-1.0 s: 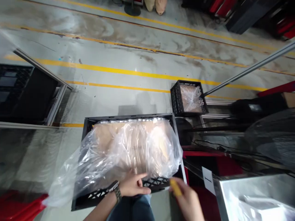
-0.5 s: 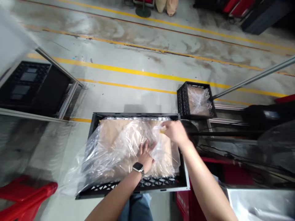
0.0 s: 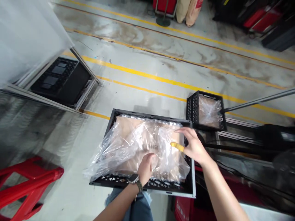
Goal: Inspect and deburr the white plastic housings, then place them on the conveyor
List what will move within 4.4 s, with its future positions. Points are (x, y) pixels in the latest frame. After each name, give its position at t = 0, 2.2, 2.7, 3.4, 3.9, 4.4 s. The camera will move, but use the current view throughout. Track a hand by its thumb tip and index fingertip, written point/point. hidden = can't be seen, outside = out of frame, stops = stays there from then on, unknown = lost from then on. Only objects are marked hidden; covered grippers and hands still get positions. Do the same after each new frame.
clear plastic liner bag: (141, 150) (127, 144) (147, 145) (151, 145) (150, 144) (147, 144)
small yellow hand tool: (177, 147) (143, 153) (181, 154) (166, 137) (168, 137) (164, 138)
right hand: (175, 145)/(174, 136) (143, 150)/(136, 149) (175, 147)/(174, 141) (162, 136)/(163, 136) (161, 135)/(158, 132) (162, 136)/(162, 137)

